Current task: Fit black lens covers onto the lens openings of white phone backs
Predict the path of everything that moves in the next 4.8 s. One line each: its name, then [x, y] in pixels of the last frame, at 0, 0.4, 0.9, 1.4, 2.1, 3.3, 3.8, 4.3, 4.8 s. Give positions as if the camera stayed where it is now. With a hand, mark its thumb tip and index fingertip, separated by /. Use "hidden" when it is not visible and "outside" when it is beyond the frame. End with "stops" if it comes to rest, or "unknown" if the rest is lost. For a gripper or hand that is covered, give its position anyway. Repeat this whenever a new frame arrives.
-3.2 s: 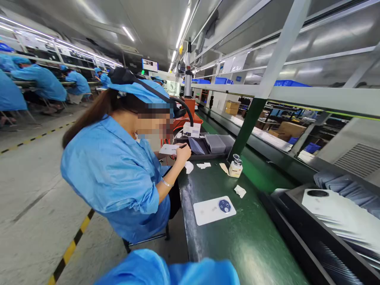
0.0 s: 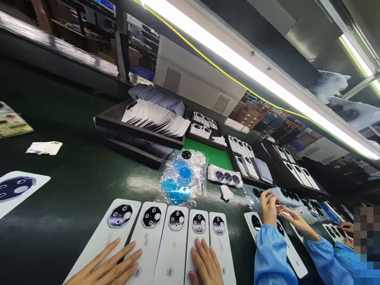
right hand: [192, 268]/[190, 245] [194, 268]/[190, 248] [197, 270]/[192, 252] [198, 269]/[194, 252] [197, 269]/[194, 252] [196, 268]/[194, 253] [197, 264]/[192, 251] [189, 267]/[189, 254] [192, 269]/[191, 255]

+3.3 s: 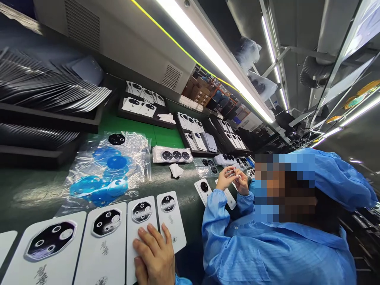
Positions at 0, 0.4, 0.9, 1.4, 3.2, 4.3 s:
right hand: [134, 256]/[132, 243] [139, 250]/[130, 242] [131, 257]/[131, 245] [132, 259]/[130, 246] [157, 228]/[150, 225] [169, 225]/[168, 215]

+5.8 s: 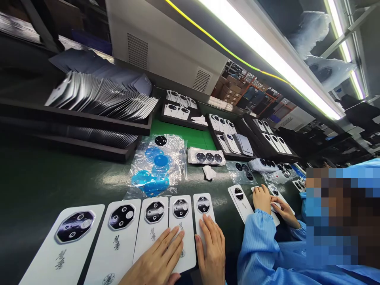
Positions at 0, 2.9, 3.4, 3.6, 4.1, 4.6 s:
right hand: [200, 235]/[199, 219] [210, 221]/[203, 211] [213, 222]/[204, 211] [213, 222]/[204, 212] [210, 221]/[203, 211] [207, 221]/[201, 210]

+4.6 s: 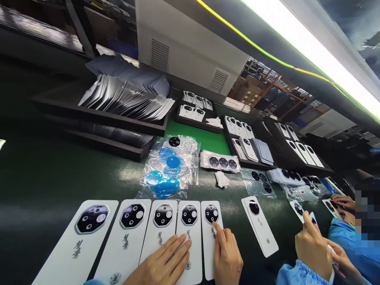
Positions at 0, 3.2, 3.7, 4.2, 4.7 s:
right hand: [216, 236]/[211, 221] [171, 139]/[173, 135] [171, 139]/[174, 134] [171, 143]/[173, 139] [169, 144]/[170, 139]

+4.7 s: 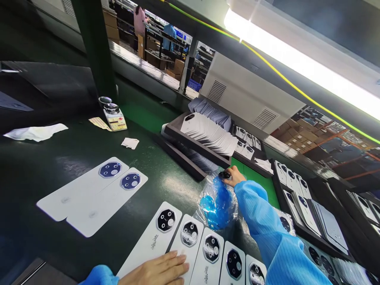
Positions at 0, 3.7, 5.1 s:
black round lens cover: [225, 176] hidden [178, 242]
left hand: outside/[184, 280] [151, 246]/[157, 224] unknown

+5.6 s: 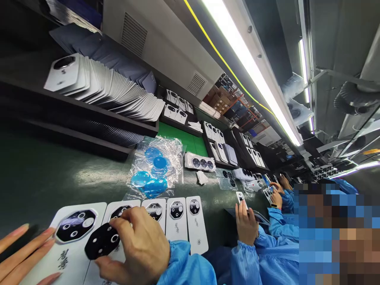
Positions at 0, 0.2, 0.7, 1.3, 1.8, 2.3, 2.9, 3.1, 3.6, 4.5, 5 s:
black round lens cover: [103, 241] [98, 246] [78, 218] [73, 219] [73, 218] [74, 218] [76, 218] [70, 218] [60, 217] [70, 218] [70, 219]
right hand: [94, 261]/[105, 222] [91, 260]/[98, 226] [95, 222]/[83, 205] [85, 224]/[70, 207] [86, 221]/[70, 205] [87, 221]/[69, 206] [90, 223]/[72, 203] [80, 217]/[72, 199] [70, 218]/[74, 200] [104, 220]/[90, 212] [94, 228]/[85, 220]

